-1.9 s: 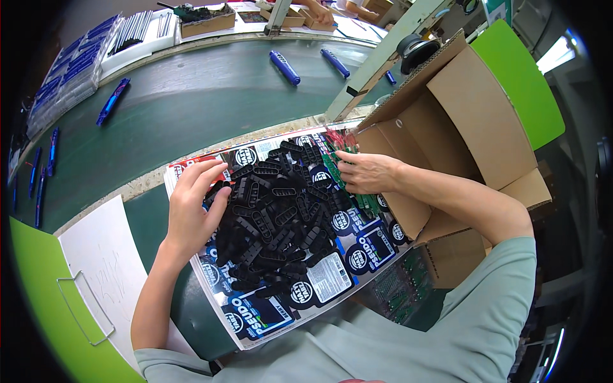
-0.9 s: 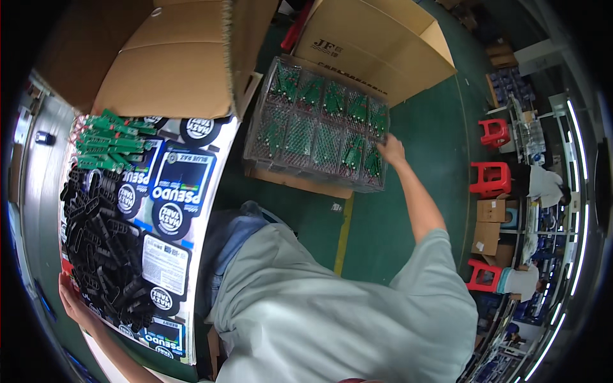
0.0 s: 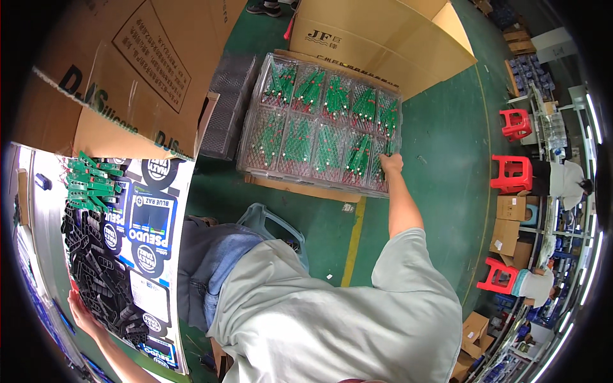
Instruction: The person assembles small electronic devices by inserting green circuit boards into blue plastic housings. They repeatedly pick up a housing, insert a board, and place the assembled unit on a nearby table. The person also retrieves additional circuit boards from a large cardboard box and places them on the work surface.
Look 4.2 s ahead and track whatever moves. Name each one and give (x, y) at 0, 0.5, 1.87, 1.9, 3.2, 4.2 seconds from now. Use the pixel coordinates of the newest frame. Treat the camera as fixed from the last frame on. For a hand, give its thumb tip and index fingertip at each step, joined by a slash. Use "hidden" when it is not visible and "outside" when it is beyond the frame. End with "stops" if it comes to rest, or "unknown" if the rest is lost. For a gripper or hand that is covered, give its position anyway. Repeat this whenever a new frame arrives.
bunch of green circuit boards: (386, 159) (363, 144) (108, 167) (108, 167) hidden hidden
bunch of green circuit boards: hidden hidden (376, 154) (373, 154) (88, 180) (70, 187)
left hand: (69, 299)/(70, 289) (71, 302)/(71, 290) (79, 297)/(80, 290) (80, 296)/(82, 288) (80, 293)/(79, 288) (64, 282)/(64, 274)
right hand: (379, 156)/(388, 157) (353, 151)/(368, 150) (363, 144)/(367, 143) (368, 142)/(370, 141) (93, 176)/(92, 176) (78, 236)/(75, 227)

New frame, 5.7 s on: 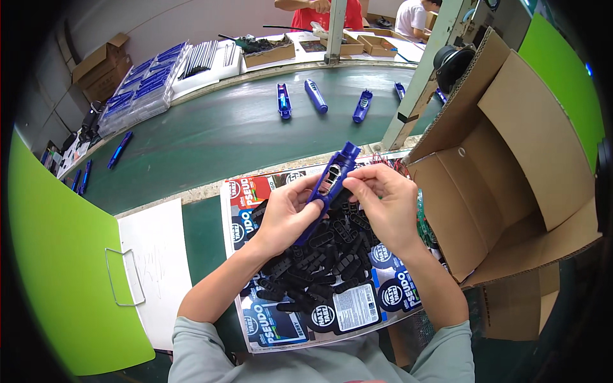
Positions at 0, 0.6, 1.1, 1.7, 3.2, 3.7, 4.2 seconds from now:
blue plastic housing: (327, 190) (330, 190) (326, 195) (328, 199) (339, 206) (290, 149) (182, 146)
green circuit board with red wires: hidden hidden hidden (393, 197) (331, 201) (287, 152) (181, 147)
black oval plastic insert: (349, 182) (331, 187) (327, 188) (331, 190) hidden hidden hidden
left hand: (323, 202)/(328, 175) (328, 201)/(331, 184) (324, 201)/(326, 185) (329, 201)/(333, 183) (337, 207)/(345, 186) (282, 166)/(283, 148) (175, 153)/(175, 145)
right hand: (349, 182)/(350, 175) (343, 187)/(347, 179) (383, 170)/(387, 163) (402, 189)/(405, 180) (352, 197)/(374, 166) (353, 201)/(367, 172) (362, 217)/(361, 209)

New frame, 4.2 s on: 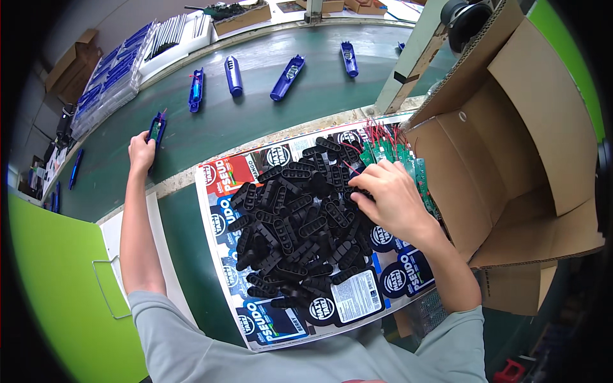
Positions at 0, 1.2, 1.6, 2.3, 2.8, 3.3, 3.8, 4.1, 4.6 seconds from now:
blue plastic housing: (156, 131) (118, 165) stops
blue plastic housing: (233, 76) (303, 139) (343, 165) (313, 165) (307, 177) (310, 188) (305, 189) (308, 193) (323, 184)
green circuit board with red wires: (156, 132) (119, 164) stops
green circuit board with red wires: hidden hidden hidden (397, 174) (399, 185) (229, 282) (227, 271) (246, 257) (313, 203)
black oval plastic insert: (358, 191) (337, 143) (339, 155) (309, 155) (318, 158) (329, 157) (328, 157) (328, 158) hidden
left hand: (150, 140)/(149, 131) (294, 158)/(300, 134) (331, 173)/(329, 162) (305, 169)/(302, 160) (313, 172)/(314, 165) (305, 167)/(321, 150) (304, 168)/(321, 149) (305, 169)/(324, 154) (321, 187)/(324, 158)
right hand: (359, 195)/(357, 186) (354, 138)/(359, 127) (351, 152)/(371, 132) (380, 163)/(389, 155) (404, 154)/(404, 143) (350, 174)/(356, 144) (345, 175)/(348, 148) (339, 174)/(345, 151) (330, 162)/(367, 111)

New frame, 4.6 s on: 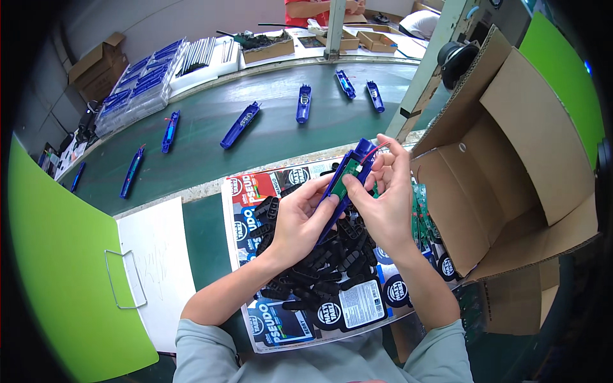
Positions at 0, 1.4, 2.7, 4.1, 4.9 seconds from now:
blue plastic housing: (344, 188) (129, 169) stops
blue plastic housing: (239, 125) (232, 117) (349, 172) (333, 191) (341, 196)
green circuit board with red wires: (344, 185) (129, 167) stops
green circuit board with red wires: hidden hidden (407, 203) (343, 200) (341, 200)
black oval plastic insert: hidden (361, 184) (326, 171) (348, 176) hidden
left hand: (338, 199)/(340, 176) (225, 126)/(224, 118) (321, 180)/(320, 175) (333, 187)/(347, 173) (335, 188)/(349, 174)
right hand: (346, 179)/(377, 139) (368, 188)/(369, 180) (405, 189)/(409, 184) (361, 186)/(364, 171) (358, 185)/(364, 164)

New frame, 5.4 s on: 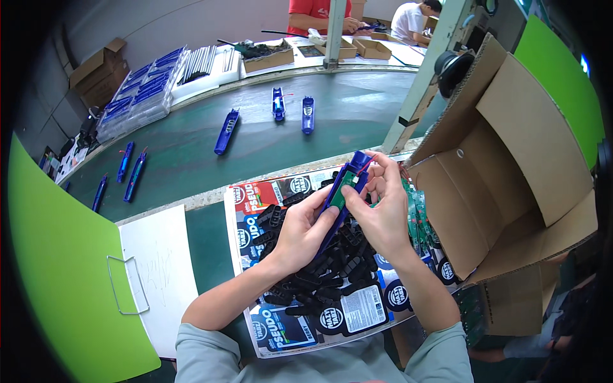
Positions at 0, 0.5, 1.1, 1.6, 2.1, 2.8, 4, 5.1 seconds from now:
blue plastic housing: (341, 199) (178, 147) (161, 166) stops
blue plastic housing: (226, 131) (226, 131) (204, 123) (297, 147) (361, 186) (354, 179) (341, 198) (353, 205)
green circuit board with red wires: (341, 194) (178, 148) (161, 165) stops
green circuit board with red wires: hidden hidden hidden hidden hidden (420, 207) (345, 202) (353, 204)
black oval plastic insert: hidden (340, 208) (343, 204) (355, 181) (356, 187) (322, 179) (349, 187) hidden
left hand: (339, 208)/(345, 187) (171, 155)/(171, 145) (213, 134)/(205, 129) (286, 166)/(288, 151) (347, 199)/(349, 191) (317, 189)/(317, 183) (332, 194)/(345, 185) (338, 205)/(347, 192)
right hand: (343, 191)/(365, 154) (347, 211)/(344, 202) (349, 208)/(345, 198) (363, 180)/(366, 171) (364, 186)/(378, 176) (409, 196)/(413, 188) (377, 193)/(384, 170) (359, 196)/(370, 173)

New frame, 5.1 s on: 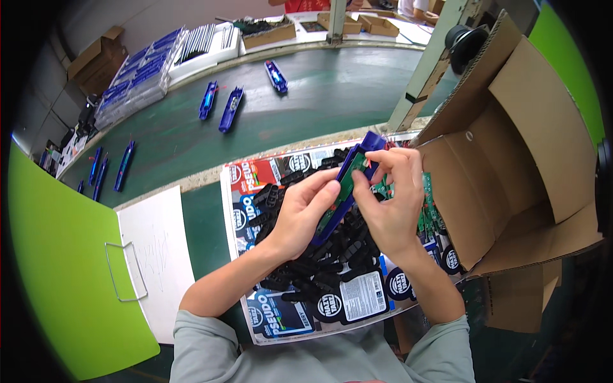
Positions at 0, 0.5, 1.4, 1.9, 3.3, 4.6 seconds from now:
blue plastic housing: (347, 188) (311, 167) (142, 150) stops
blue plastic housing: (231, 109) (231, 109) (231, 109) (210, 107) (331, 174) (346, 180)
green circuit board with red wires: (345, 188) (311, 161) (143, 150) stops
black oval plastic insert: hidden hidden (331, 165) (343, 154) (334, 173) (325, 176)
left hand: (337, 185)/(348, 171) (317, 176)/(322, 155) (180, 116)/(181, 107) (222, 122)/(218, 116) (319, 189)/(322, 172) (324, 188)/(325, 179)
right hand: (360, 176)/(372, 151) (356, 172)/(369, 145) (348, 183)/(336, 173) (365, 171)/(355, 156) (345, 174)/(365, 156) (441, 166)/(442, 163)

